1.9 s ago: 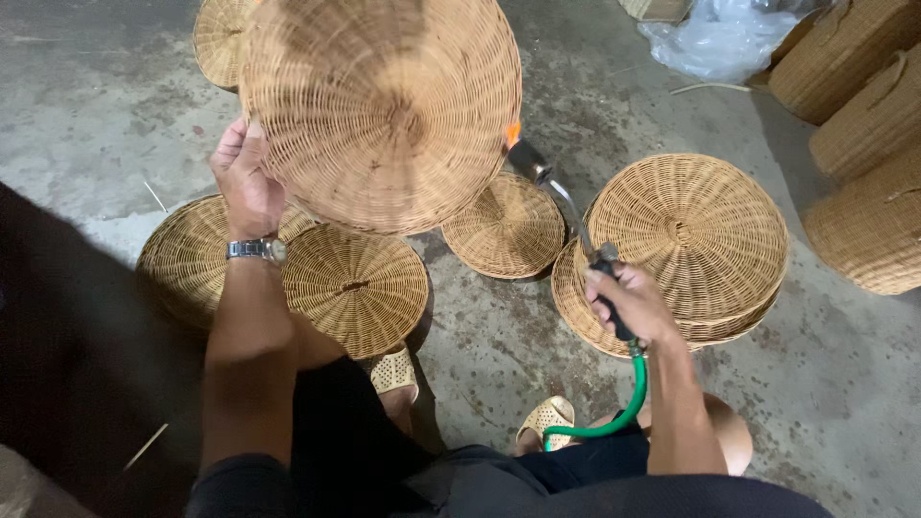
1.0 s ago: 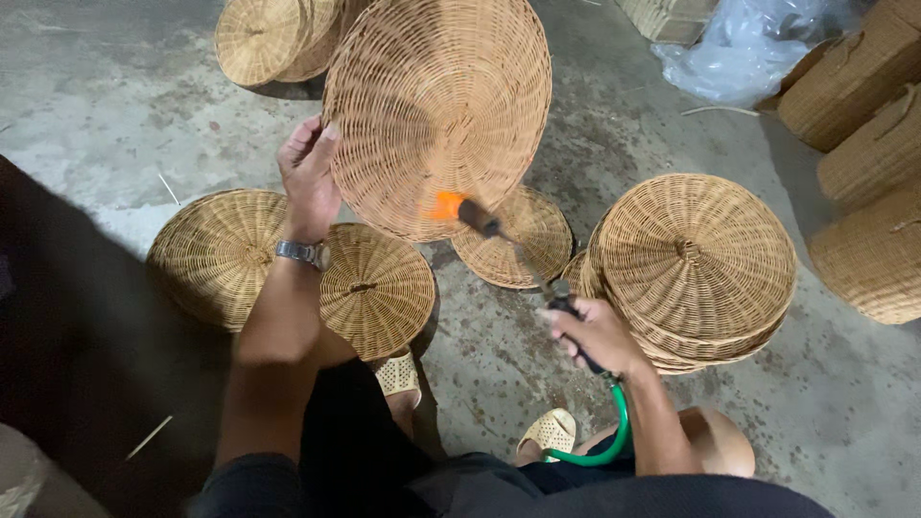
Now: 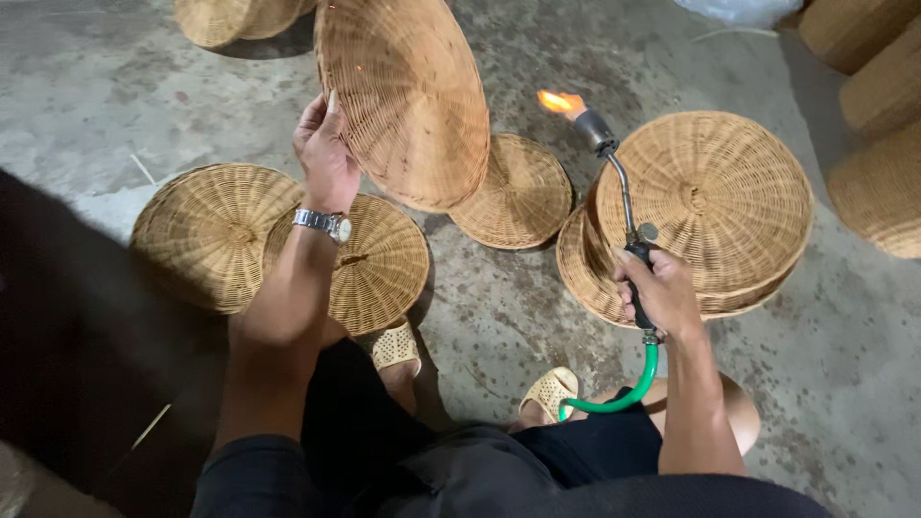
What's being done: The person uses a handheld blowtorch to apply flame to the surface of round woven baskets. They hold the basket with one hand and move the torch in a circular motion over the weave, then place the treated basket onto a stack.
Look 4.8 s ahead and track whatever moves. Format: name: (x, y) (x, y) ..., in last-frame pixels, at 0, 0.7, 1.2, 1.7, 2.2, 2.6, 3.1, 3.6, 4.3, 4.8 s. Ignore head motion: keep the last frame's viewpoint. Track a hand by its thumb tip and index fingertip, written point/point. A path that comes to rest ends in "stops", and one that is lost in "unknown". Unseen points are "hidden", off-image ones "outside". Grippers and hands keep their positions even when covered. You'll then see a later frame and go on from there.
blowtorch with green hose: (633, 239) (658, 244) (637, 232) (539, 248) (537, 228) (561, 240) (560, 212) (569, 203) (566, 151) (557, 157)
round woven basket lid: (403, 95) (512, 178) stops
round woven basket lid: (350, 262) (334, 265) (345, 245) (390, 93) (399, 58) (372, 53) (377, 69) (393, 93) (403, 117) (391, 135)
left hand: (332, 101)/(336, 87) (382, 273)/(369, 275) (355, 288)/(335, 291) (325, 130)/(326, 137) (261, 76)/(277, 83) (226, 84)/(239, 84) (232, 87)/(246, 87) (261, 92)/(269, 96) (295, 97)/(299, 112) (318, 99)/(307, 105)
right hand: (620, 254)/(621, 274) (643, 264)/(641, 261) (622, 255)/(625, 261) (548, 271)/(536, 267) (533, 248)/(542, 273) (558, 258)/(561, 287) (556, 229)/(557, 260) (563, 217)/(569, 248) (562, 171)/(565, 201) (560, 177)/(570, 213)

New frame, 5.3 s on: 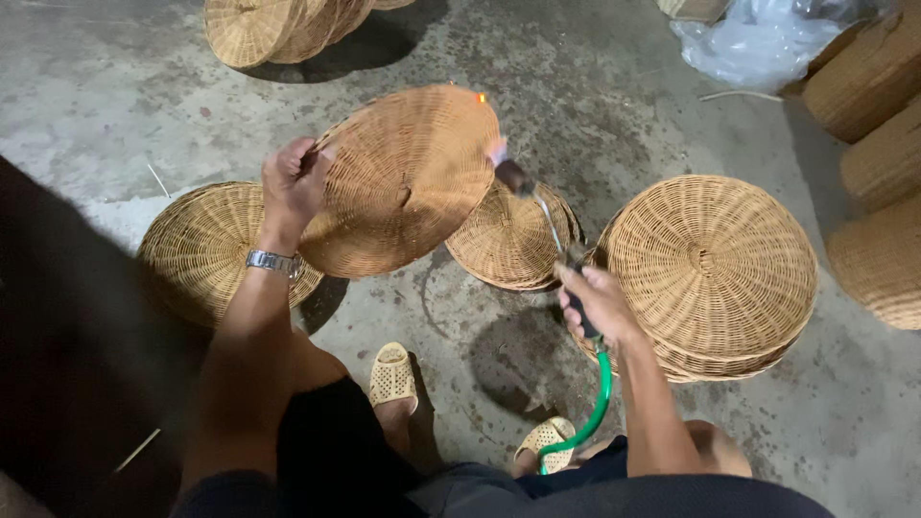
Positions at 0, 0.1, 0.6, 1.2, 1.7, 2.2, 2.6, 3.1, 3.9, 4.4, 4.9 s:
blowtorch with green hose: (563, 256) (559, 270) (535, 256) (543, 228) (535, 252) (540, 296) (557, 208) (602, 185) (586, 183) (581, 200) (531, 257)
round woven basket lid: (400, 183) (404, 178) (408, 166) (414, 163) (412, 140) (388, 121) (408, 132) (453, 146) (493, 248) (478, 276) (471, 178)
left hand: (332, 147)/(319, 156) (326, 144)/(318, 159) (314, 147)/(317, 160) (315, 149)/(318, 167) (297, 143)/(304, 145) (264, 136)/(278, 138) (278, 142)/(289, 142) (307, 157)/(320, 151) (437, 202)/(406, 141) (457, 210)/(457, 218) (383, 157)/(390, 171)
right hand: (559, 267)/(562, 288) (553, 278)/(556, 305) (529, 270)/(535, 299) (537, 241)/(542, 269) (527, 267)/(531, 296) (540, 311)/(537, 332) (547, 232)/(548, 242) (566, 204)/(579, 208) (550, 232)/(580, 216) (556, 230)/(579, 233) (527, 276)/(534, 301)

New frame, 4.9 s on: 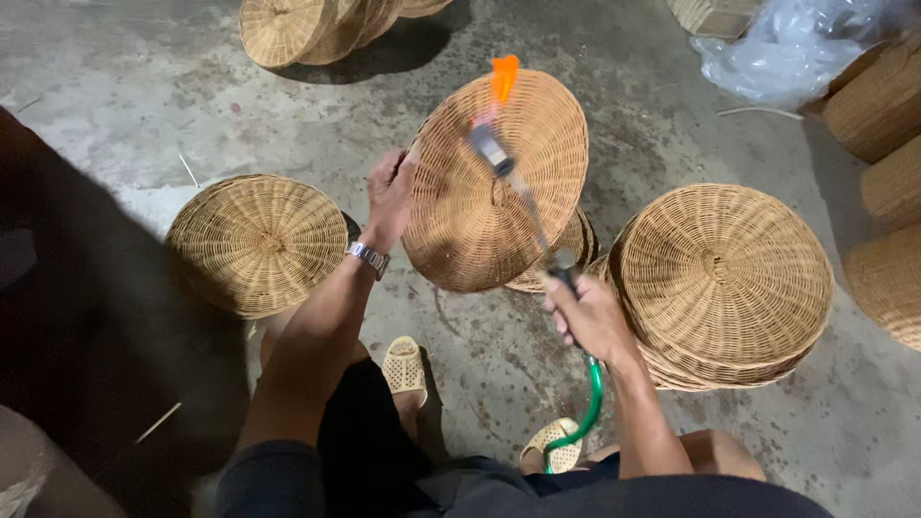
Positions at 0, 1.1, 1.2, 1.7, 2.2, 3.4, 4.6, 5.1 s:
blowtorch with green hose: (551, 260) (599, 224) (600, 230) (557, 264) (627, 215) (601, 218) (638, 226) (645, 189)
round woven basket lid: (495, 181) (447, 184) (451, 182) (475, 148) (472, 159) (462, 144) (447, 124) (443, 122)
left hand: (412, 155)/(418, 170) (404, 159)/(404, 142) (399, 157)/(400, 142) (380, 126)/(380, 140) (369, 133)/(373, 147) (346, 133)/(355, 128) (317, 125)/(330, 116) (305, 123)/(324, 119)
right hand: (546, 279)/(551, 303) (589, 250)/(601, 277) (589, 253)/(601, 278) (553, 281)/(566, 302) (612, 230)/(618, 259) (586, 240)/(592, 265) (624, 242)/(629, 269) (635, 206)/(640, 235)

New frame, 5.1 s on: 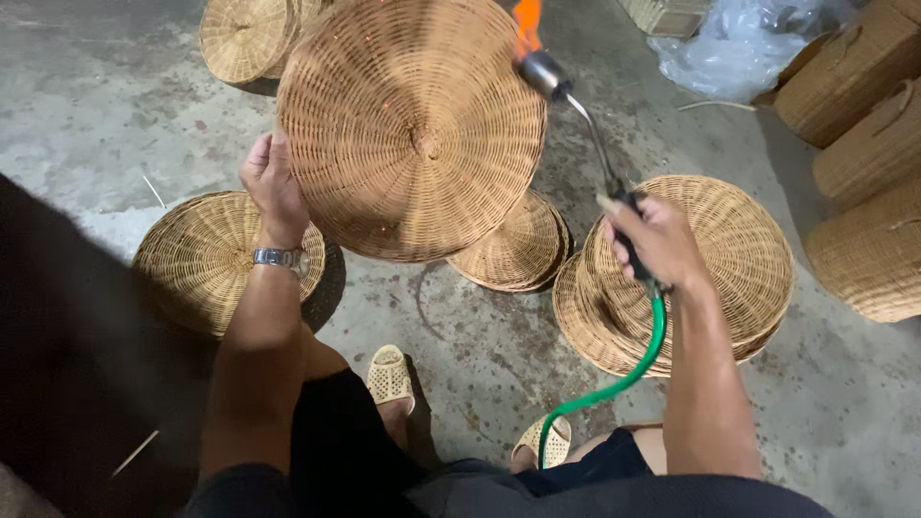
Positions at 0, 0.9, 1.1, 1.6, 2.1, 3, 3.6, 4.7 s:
blowtorch with green hose: (613, 187) (539, 279) (544, 296) (565, 288) (595, 275) (601, 252) (624, 263) (550, 279)
round woven basket lid: (414, 129) (391, 106) (380, 97) (384, 105) (388, 127) (402, 210) (419, 243) (413, 222)
left hand: (274, 135)/(294, 130) (257, 138)/(275, 132) (247, 134)/(263, 124) (245, 132)/(265, 124) (246, 128)/(263, 127) (321, 154)/(320, 168) (440, 236)/(447, 234) (382, 199)/(379, 195)
right hand: (605, 204)/(611, 232) (535, 299)/(544, 322) (540, 315)/(545, 337) (566, 306)/(572, 330) (592, 296)/(596, 320) (601, 263)/(604, 285) (623, 279)/(616, 289) (548, 295)/(557, 317)

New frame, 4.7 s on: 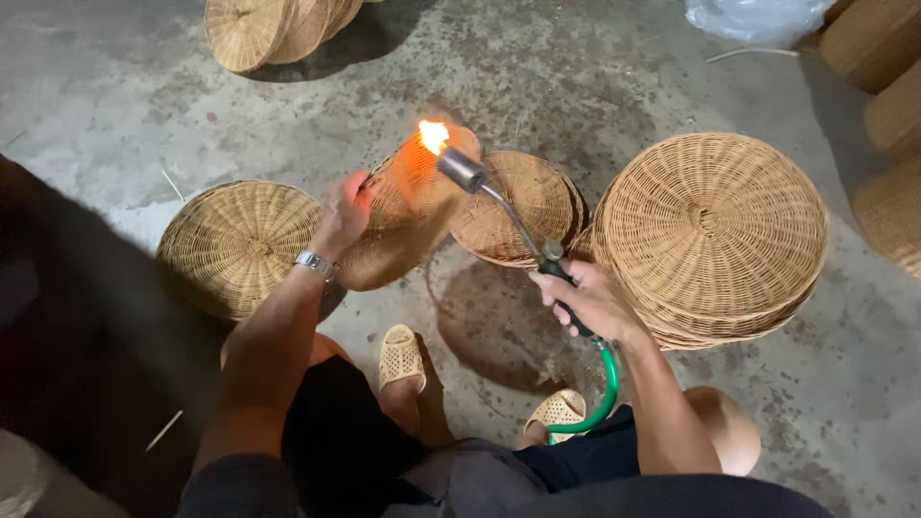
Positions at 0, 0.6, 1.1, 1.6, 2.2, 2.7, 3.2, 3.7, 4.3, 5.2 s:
blowtorch with green hose: (543, 259) (573, 241) (574, 263) (570, 235) (534, 253) (550, 249) (558, 220) (593, 248) (552, 260) (530, 239)
round woven basket lid: (406, 206) (413, 192) (414, 178) (415, 163) (408, 136) (397, 131) (397, 140) (372, 124) (355, 92) (395, 114)
left hand: (371, 185)/(369, 181) (354, 175)/(355, 164) (333, 164)/(336, 155) (320, 153)/(321, 138) (305, 144)/(310, 123) (288, 139)/(294, 119) (288, 144)/(292, 126) (246, 140)/(250, 124) (226, 133)/(224, 111) (276, 130)/(278, 111)
right hand: (540, 276)/(551, 298) (559, 256)/(561, 280) (565, 276)/(564, 297) (559, 253)/(560, 280) (523, 276)/(524, 297) (537, 267)/(544, 295) (543, 234)/(550, 264) (587, 265)/(590, 292) (552, 273)/(557, 299) (526, 261)/(528, 279)

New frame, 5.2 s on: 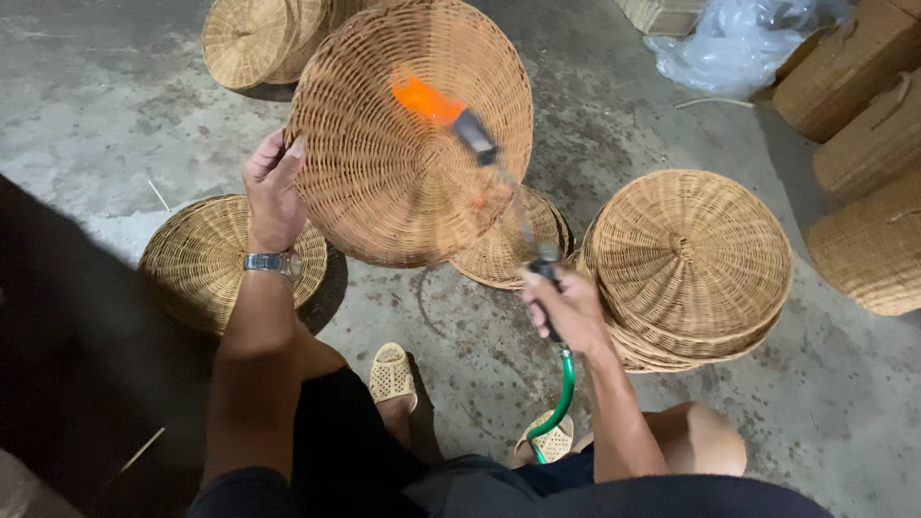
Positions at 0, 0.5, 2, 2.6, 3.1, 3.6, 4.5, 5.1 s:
blowtorch with green hose: (535, 256) (585, 231) (593, 241) (543, 261) (528, 298) (548, 263) (576, 255) (571, 264)
round woven basket lid: (412, 134) (447, 130) (444, 232) (433, 178) (409, 134) (400, 126) (389, 132) (402, 147)
left hand: (298, 143)/(301, 125) (303, 157)/(297, 127) (400, 196)/(392, 195) (353, 172)/(351, 168) (314, 147)/(314, 137) (298, 144)/(300, 138) (280, 147)/(277, 142) (297, 153)/(297, 149)
right hand: (531, 276)/(532, 294) (574, 246)/(574, 251) (572, 253)/(575, 276) (531, 280)/(535, 303) (525, 307)/(532, 331) (540, 274)/(545, 298) (575, 264)/(574, 286) (568, 268)/(569, 291)

